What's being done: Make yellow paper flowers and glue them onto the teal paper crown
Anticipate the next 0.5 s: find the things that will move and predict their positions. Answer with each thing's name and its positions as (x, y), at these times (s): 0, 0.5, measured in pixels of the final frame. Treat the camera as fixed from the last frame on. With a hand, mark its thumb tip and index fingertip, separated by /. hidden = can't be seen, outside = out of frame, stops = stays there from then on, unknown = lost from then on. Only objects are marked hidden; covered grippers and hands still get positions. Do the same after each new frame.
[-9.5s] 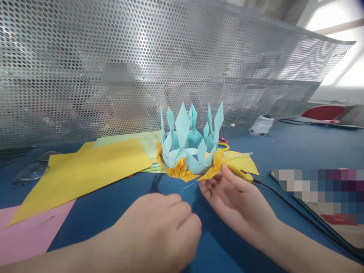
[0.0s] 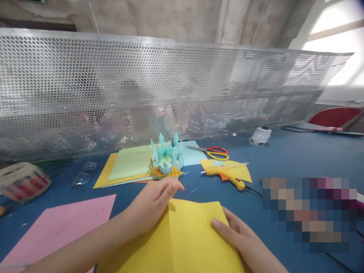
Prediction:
folded yellow paper sheet: (179, 239) (189, 234)
left hand: (178, 181)/(182, 193) (166, 235)/(182, 216)
right hand: (211, 213)/(203, 202) (218, 208)/(211, 206)

